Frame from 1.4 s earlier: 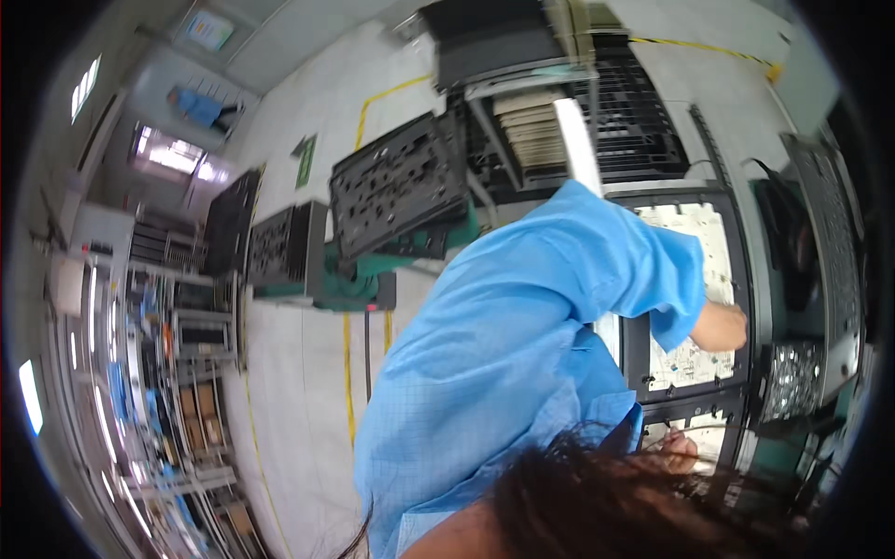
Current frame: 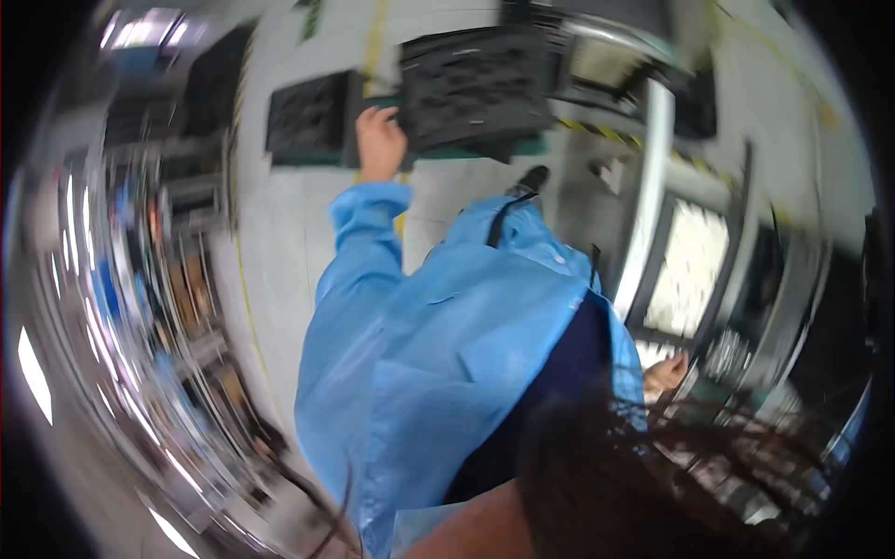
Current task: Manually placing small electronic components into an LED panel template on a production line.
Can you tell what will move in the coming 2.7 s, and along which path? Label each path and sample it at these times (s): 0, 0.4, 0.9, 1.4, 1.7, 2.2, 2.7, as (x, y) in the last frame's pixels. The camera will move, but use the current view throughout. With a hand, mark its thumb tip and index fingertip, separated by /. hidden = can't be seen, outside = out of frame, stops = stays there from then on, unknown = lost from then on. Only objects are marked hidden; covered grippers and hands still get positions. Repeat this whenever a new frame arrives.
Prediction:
black template tray with cutouts: (308, 115) (308, 115) (309, 118) (299, 115) (295, 120) (350, 93) (446, 73)
left hand: (389, 129)/(388, 116) (352, 259)/(343, 264) (304, 156)/(320, 160) (296, 149)/(312, 150) (286, 154)/(299, 151) (372, 147)/(378, 138) (389, 138)/(398, 145)
right hand: (680, 348)/(687, 343) (537, 107)/(536, 90) (318, 121)/(346, 119) (314, 117)/(332, 113) (305, 129)/(334, 114) (393, 80)/(408, 66) (526, 25)/(547, 20)

